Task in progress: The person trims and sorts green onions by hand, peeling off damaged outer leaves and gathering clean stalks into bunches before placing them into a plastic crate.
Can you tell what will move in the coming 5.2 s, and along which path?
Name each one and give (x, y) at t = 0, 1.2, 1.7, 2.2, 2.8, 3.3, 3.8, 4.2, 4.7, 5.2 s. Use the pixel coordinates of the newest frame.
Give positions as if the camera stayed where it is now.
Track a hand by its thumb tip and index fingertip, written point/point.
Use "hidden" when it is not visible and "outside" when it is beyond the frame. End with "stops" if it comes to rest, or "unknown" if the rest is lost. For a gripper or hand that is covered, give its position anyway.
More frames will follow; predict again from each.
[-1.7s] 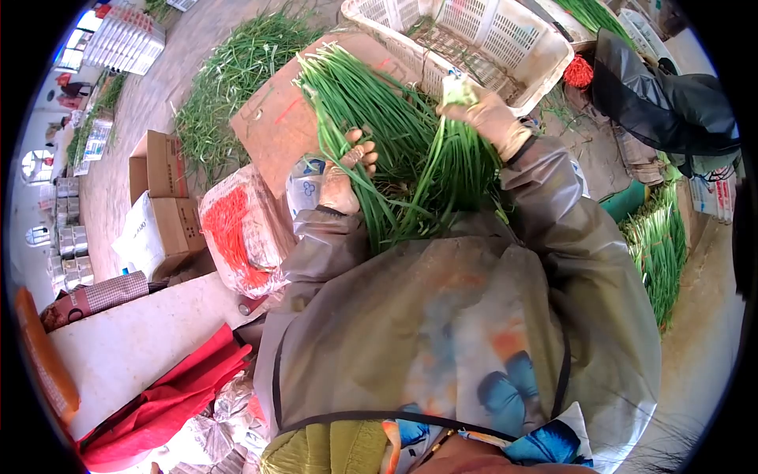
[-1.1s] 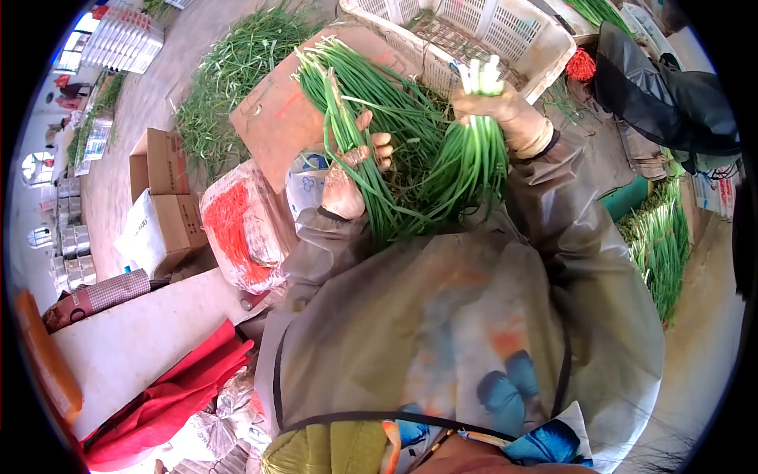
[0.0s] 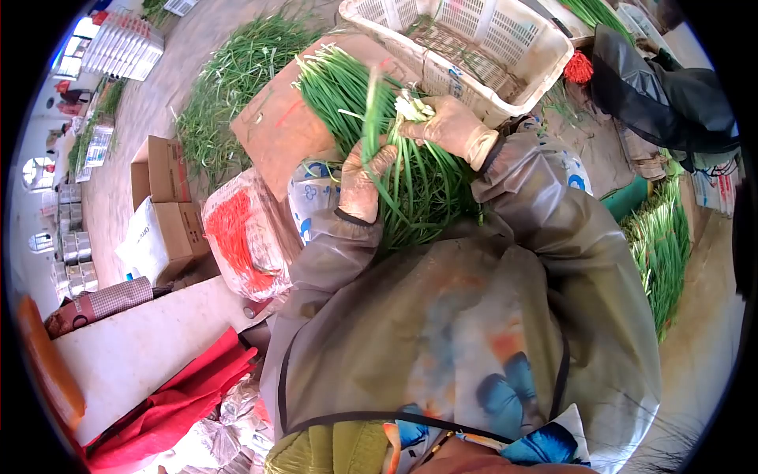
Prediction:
bunch of peeled green onions: (431, 160) (428, 181) (494, 170) (442, 168) (453, 163) (472, 170) (483, 161) (495, 171) (467, 161) (485, 164)
handful of unpeeled green onions: (374, 136) (348, 146) (362, 141) (395, 140) (398, 148) (383, 143) (412, 155) (354, 144) (426, 151) (446, 154)
left hand: (394, 152)/(394, 142) (369, 154)/(372, 148) (368, 147)/(381, 133) (404, 160)/(418, 157) (400, 164)/(413, 160) (389, 159)/(388, 155) (399, 175)/(395, 169) (367, 164)/(371, 161) (425, 172)/(445, 177) (461, 145)/(467, 137)
right hand: (402, 130)/(407, 121) (413, 168)/(420, 149) (497, 125)/(484, 119) (411, 129)/(410, 121) (426, 133)/(423, 129) (449, 134)/(454, 104) (466, 112)/(463, 106) (482, 139)/(485, 112) (436, 116)/(430, 103) (469, 117)/(465, 102)

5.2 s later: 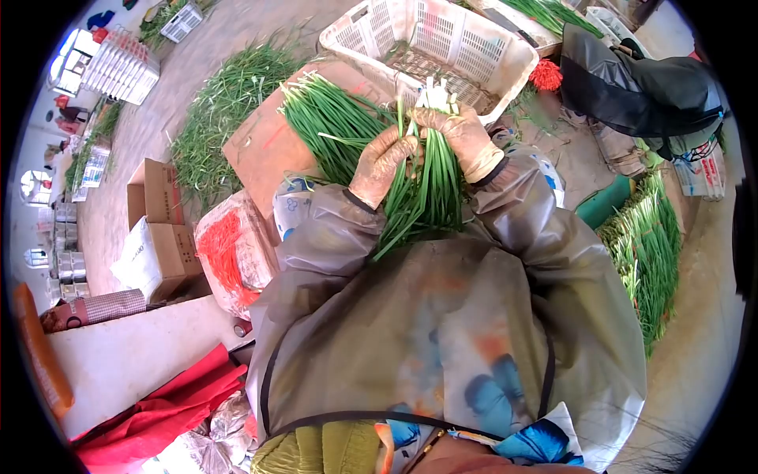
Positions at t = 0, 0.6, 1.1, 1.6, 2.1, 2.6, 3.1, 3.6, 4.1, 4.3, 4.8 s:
bunch of peeled green onions: (439, 160) (435, 157) (438, 160) (527, 76) (548, 51) (500, 107) (507, 181) (475, 172) (429, 173) (410, 171) (402, 163)
handful of unpeeled green onions: (402, 154) (387, 147) (394, 140) hidden hidden hidden hidden hidden hidden hidden hidden
left hand: (414, 144)/(421, 138) (398, 130)/(408, 126) (407, 135)/(401, 134) (424, 207)/(427, 197) (384, 217)/(406, 205) (393, 84)/(388, 42) (434, 113)/(432, 105) (434, 142)/(429, 119) (420, 162)/(448, 145) (401, 161)/(430, 143) (394, 152)/(420, 130)
right hand: (418, 118)/(417, 108) (418, 115)/(414, 108) (412, 115)/(413, 103) outside outside (514, 25)/(488, 18) (505, 142)/(484, 135) (470, 118)/(458, 118) (466, 83)/(447, 88) (498, 90)/(481, 87) (416, 68)/(409, 58)

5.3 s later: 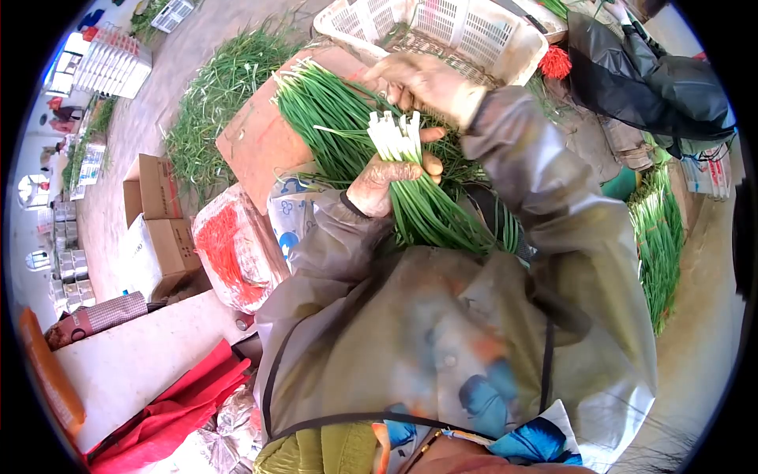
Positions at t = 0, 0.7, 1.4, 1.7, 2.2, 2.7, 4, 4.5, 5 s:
bunch of peeled green onions: (415, 187) (389, 185) (351, 174) (366, 177) (264, 162) (292, 159) hidden hidden hidden
large bundle of green onions: (328, 116) (328, 116) (328, 116) (328, 116) (328, 116) (328, 116) (316, 117) (302, 119) (308, 118)
single green onion: (346, 134) (346, 134) (363, 99) (378, 146) hidden hidden hidden hidden hidden
left hand: (418, 169)/(437, 151) (388, 165)/(411, 145) (340, 149)/(348, 134) (360, 142)/(369, 132) (150, 189)/(156, 180) (218, 138)/(232, 136) (282, 117)/(281, 116) (295, 99)/(293, 100) (309, 100)/(293, 101)
right hand: (378, 72)/(373, 81) (380, 127)/(368, 122) (374, 120)/(382, 109) (394, 160)/(393, 144) (480, 167)/(480, 157) (491, 118)/(484, 112) (306, 100)/(319, 77) (298, 129)/(309, 96) (313, 135)/(324, 101)

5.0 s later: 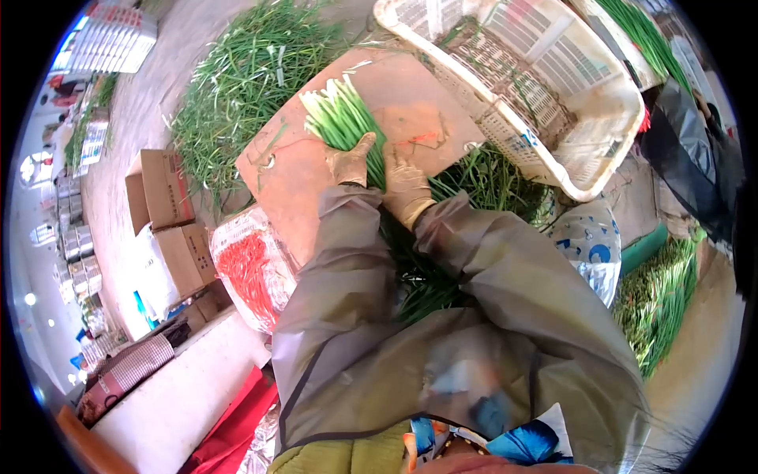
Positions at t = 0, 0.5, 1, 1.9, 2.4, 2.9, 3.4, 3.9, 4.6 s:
large bundle of green onions: (367, 160) (391, 177) (395, 173) (405, 188) stops
left hand: (371, 136)/(346, 128) (373, 149)/(323, 137) (374, 150)/(327, 144) (384, 165)/(323, 164) (394, 183)/(348, 176) (458, 211)/(452, 180) (465, 319)/(470, 276) (568, 311)/(573, 289) (483, 301)/(486, 275)
right hand: (375, 190)/(393, 144) (435, 140)/(433, 133) (426, 88)/(427, 82) (698, 194)/(692, 178) (525, 230)/(522, 217) (489, 223)/(488, 207) (505, 187)/(508, 182) (581, 198)/(566, 190) (584, 231)/(574, 225)

